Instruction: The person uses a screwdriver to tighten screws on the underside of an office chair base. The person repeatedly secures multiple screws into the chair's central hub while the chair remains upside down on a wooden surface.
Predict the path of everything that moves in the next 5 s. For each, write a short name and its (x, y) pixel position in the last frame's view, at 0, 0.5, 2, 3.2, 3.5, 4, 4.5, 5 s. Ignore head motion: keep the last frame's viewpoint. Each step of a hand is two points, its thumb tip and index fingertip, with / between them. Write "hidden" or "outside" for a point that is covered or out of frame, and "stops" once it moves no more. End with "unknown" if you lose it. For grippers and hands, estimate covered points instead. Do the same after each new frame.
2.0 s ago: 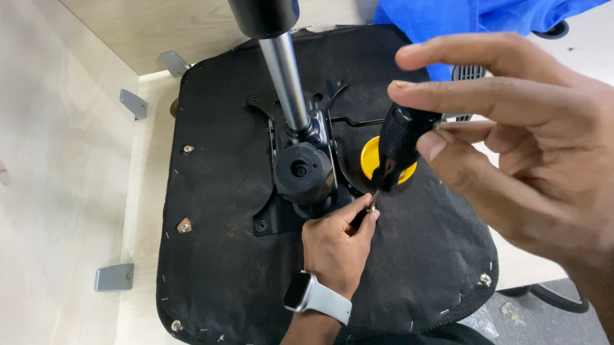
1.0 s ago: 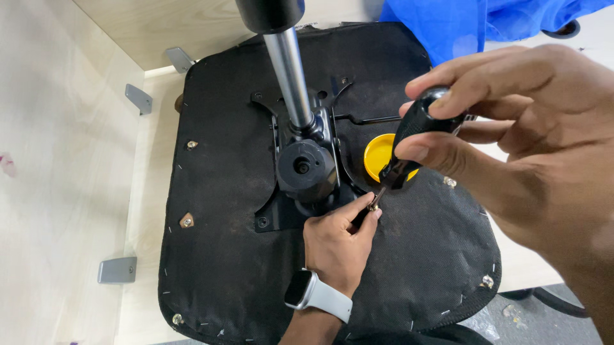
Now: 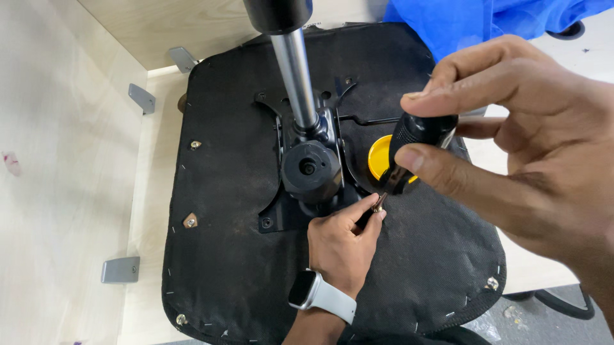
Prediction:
black-handled screwdriver: (411, 149) (406, 150) (410, 147) (400, 152) (402, 148) (402, 150) (405, 151) (425, 151)
right hand: (412, 154)/(414, 113) (409, 152)/(419, 115) (403, 160)/(435, 102) (436, 149)/(408, 110) (416, 148)/(413, 110) (424, 145)/(410, 115) (438, 143)/(415, 110) (420, 146)/(445, 112)

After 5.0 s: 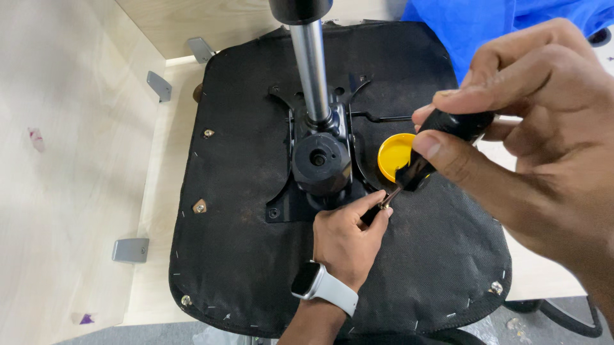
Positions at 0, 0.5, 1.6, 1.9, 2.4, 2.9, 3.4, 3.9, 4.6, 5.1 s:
black-handled screwdriver: (432, 146) (417, 140) (423, 141) (424, 140) (423, 153) (423, 145) (420, 146) (422, 157) (417, 149) (416, 152)
left hand: (389, 208)/(383, 190) (392, 208)/(385, 190) (401, 210)/(391, 195) (402, 207)/(392, 195) (399, 204)/(389, 195) (402, 205)/(388, 198) (395, 207)/(389, 200) (397, 202)/(388, 197) (394, 208)/(385, 198) (391, 207)/(382, 197)
right hand: (428, 140)/(454, 107) (442, 138)/(428, 99) (434, 138)/(429, 91) (439, 142)/(436, 103) (435, 156)/(427, 101) (415, 156)/(420, 111) (438, 150)/(430, 104) (436, 161)/(430, 112) (437, 144)/(428, 88) (421, 130)/(403, 80)

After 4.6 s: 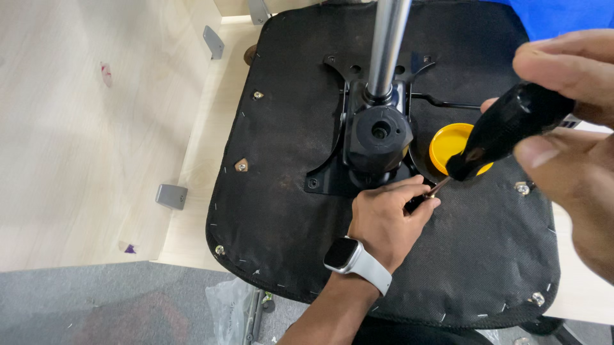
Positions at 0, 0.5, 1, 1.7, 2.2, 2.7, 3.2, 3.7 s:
right hand: (523, 132)/(528, 67) (508, 113)/(505, 52) (520, 131)/(528, 80) (547, 127)/(557, 69) (528, 136)/(553, 79) (549, 125)/(552, 60) (514, 129)/(531, 84) (526, 122)/(546, 77)

